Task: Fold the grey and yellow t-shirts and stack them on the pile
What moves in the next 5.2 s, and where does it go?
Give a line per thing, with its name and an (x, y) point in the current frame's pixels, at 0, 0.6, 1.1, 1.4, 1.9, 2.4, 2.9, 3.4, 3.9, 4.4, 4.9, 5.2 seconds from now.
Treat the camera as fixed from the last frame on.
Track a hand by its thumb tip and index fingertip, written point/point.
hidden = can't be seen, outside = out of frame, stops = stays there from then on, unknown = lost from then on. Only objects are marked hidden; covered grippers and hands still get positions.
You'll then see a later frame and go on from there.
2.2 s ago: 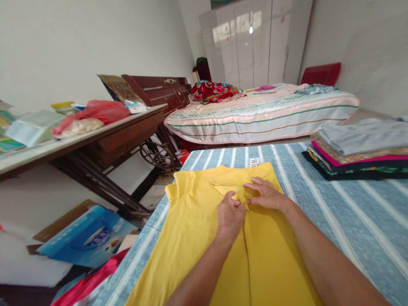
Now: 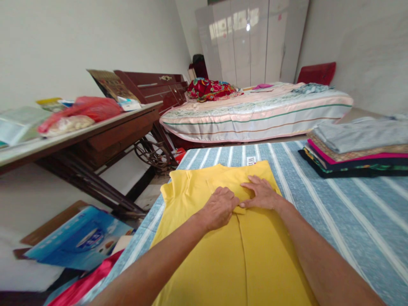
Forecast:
left hand: (231, 210)/(235, 209) (234, 216)/(236, 216) (236, 215)/(237, 219) (231, 214)/(234, 216) (227, 215)/(231, 212) (220, 219)/(220, 207) (225, 212)/(222, 205) (226, 216)/(226, 211) (224, 213)/(222, 209) (223, 216)/(224, 212) stops
right hand: (239, 206)/(242, 185) (240, 190)/(241, 186) (240, 193)/(242, 185) unknown

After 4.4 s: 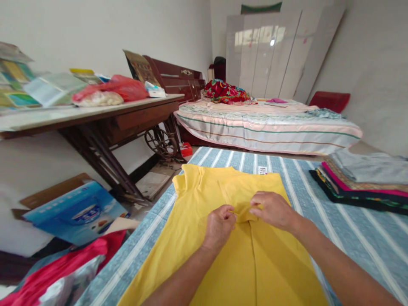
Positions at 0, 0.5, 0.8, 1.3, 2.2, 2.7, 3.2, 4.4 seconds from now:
left hand: (235, 216)/(236, 212) (236, 215)/(234, 212) (234, 217)/(234, 213) (232, 220)/(234, 213) (232, 219)/(234, 215) (219, 190)/(219, 184) (219, 184)/(221, 182) (239, 216)/(236, 199)
right hand: (254, 207)/(255, 210) (250, 220)/(251, 228) (247, 221)/(249, 229) (249, 222)/(249, 231) (240, 224)/(242, 228) (241, 224)/(243, 232) (244, 228)/(242, 235) (251, 220)/(250, 228)

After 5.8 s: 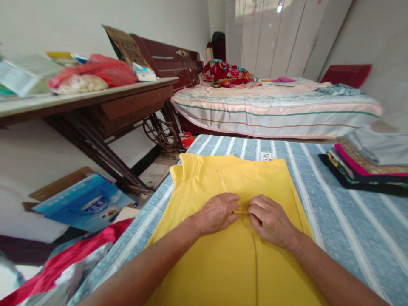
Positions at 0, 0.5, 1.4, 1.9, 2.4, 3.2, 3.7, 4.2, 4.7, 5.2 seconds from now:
left hand: (236, 217)/(238, 216) (238, 214)/(236, 218) (235, 227)/(239, 213) (229, 197)/(233, 197) (230, 202)/(233, 199) (230, 211)/(236, 219) (230, 208)/(234, 215) (220, 173)/(219, 172) (224, 165)/(221, 161) (223, 171)/(227, 170)
right hand: (255, 213)/(253, 221) (255, 213)/(253, 221) (244, 222)/(243, 224) (245, 219)/(240, 220) (244, 215)/(243, 221) (241, 213)/(241, 217) (241, 212)/(240, 217) (243, 214)/(238, 215) (244, 216)/(238, 215) (242, 218)/(236, 214)

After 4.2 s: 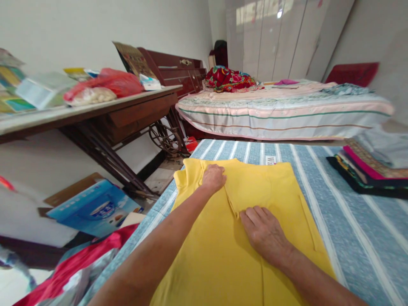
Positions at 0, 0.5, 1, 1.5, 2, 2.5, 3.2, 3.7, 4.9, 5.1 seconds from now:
left hand: (223, 177)/(223, 176) (228, 169)/(225, 166) (226, 176)/(231, 174) (248, 192)/(248, 188) (260, 194)/(257, 187) (262, 188)/(258, 181) (266, 189)/(256, 176) (257, 186)/(240, 174) (266, 185)/(260, 175) (259, 187)/(254, 178)
right hand: (248, 220)/(243, 222) (249, 223)/(242, 222) (247, 225)/(241, 220) (247, 226)/(242, 225) (244, 227)/(241, 224) (244, 228)/(241, 225) (244, 226)/(242, 226) (243, 226)/(242, 226) (243, 227)/(242, 228) (262, 204)/(254, 204)

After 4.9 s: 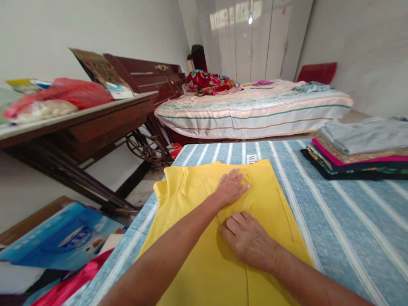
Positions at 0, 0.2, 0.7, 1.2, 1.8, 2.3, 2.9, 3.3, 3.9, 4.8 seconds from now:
yellow t-shirt: (216, 235) (218, 238) (219, 239) (219, 236) (220, 234) (220, 233) (223, 237) (222, 244) (219, 255) (212, 275)
left hand: (249, 185)/(244, 176) (242, 189)/(238, 180) (248, 209)/(238, 192) (250, 215)/(238, 192) (237, 194)/(221, 180) (236, 194)/(221, 182) (244, 234)/(232, 211) (246, 249)/(231, 219) (238, 277)/(226, 238) outside
right hand: (228, 232)/(227, 233) (244, 206)/(237, 207) (252, 197)/(245, 196) (250, 202)/(243, 201) (246, 203)/(244, 205) (243, 207)/(243, 204) (241, 208)/(244, 205) (242, 209)/(244, 208) (230, 247)/(232, 219) outside

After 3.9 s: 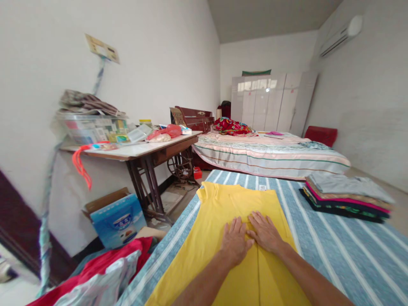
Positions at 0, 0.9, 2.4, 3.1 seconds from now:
yellow t-shirt: (235, 247) (232, 255) stops
left hand: (253, 239)/(245, 224) (247, 289)/(239, 261) (242, 291)/(240, 264) (242, 296)/(241, 263)
right hand: (248, 230)/(249, 218) (265, 274)/(264, 255) (269, 297)/(269, 270) (271, 302)/(269, 273)

